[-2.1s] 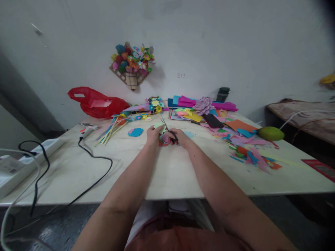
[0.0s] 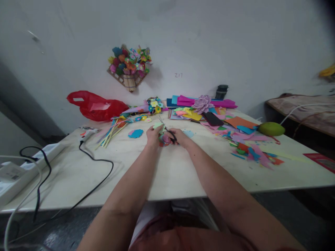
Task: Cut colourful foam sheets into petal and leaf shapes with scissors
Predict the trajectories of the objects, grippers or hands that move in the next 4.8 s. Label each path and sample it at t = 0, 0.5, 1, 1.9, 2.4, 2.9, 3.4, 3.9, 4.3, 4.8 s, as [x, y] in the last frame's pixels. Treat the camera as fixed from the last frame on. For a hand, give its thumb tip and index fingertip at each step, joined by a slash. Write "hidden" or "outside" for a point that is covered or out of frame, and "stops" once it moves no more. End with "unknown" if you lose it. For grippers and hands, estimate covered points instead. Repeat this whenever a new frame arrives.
black-handled scissors: [167, 130] [167, 130] [171, 129] [175, 125] [176, 125] [176, 125] [177, 123] [179, 123] [177, 123] [176, 126]
light green foam flower: [159, 127] [159, 127] [160, 126] [164, 128] [167, 131] [168, 132] [167, 130] [167, 129] [167, 129] [163, 130]
left hand: [164, 126]/[160, 126] [163, 125]/[160, 125] [165, 125]/[161, 126] [169, 129]/[166, 129] [171, 133]/[170, 132] [172, 134]/[169, 134] [169, 131]/[167, 131] [169, 130]/[167, 130] [169, 132]/[167, 131] [168, 129]/[165, 128]
right hand: [164, 133]/[167, 137] [163, 133]/[167, 137] [167, 132]/[170, 134] [171, 131]/[171, 128] [172, 130]/[173, 126] [172, 131]/[172, 126] [173, 130]/[173, 124] [174, 128]/[175, 124] [173, 130]/[173, 124] [171, 131]/[171, 126]

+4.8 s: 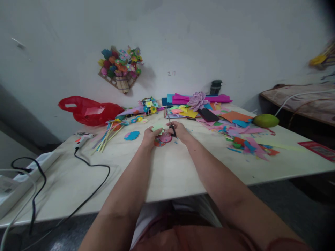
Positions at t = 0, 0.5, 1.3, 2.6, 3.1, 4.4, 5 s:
black-handled scissors: [171, 125] [167, 129] stops
right hand: [167, 131]/[167, 125] [163, 132]/[166, 134] [162, 135]/[166, 137] stops

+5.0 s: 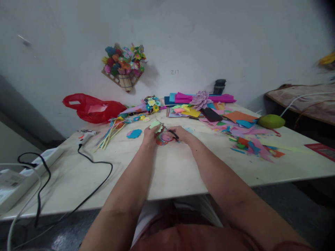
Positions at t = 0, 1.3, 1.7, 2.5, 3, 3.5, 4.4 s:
left hand: [161, 125]/[158, 124] [164, 126]/[162, 127] [164, 127]/[162, 127] [164, 128]/[163, 127] [164, 127]/[162, 126] [163, 126]/[159, 127] [166, 129]/[161, 130]

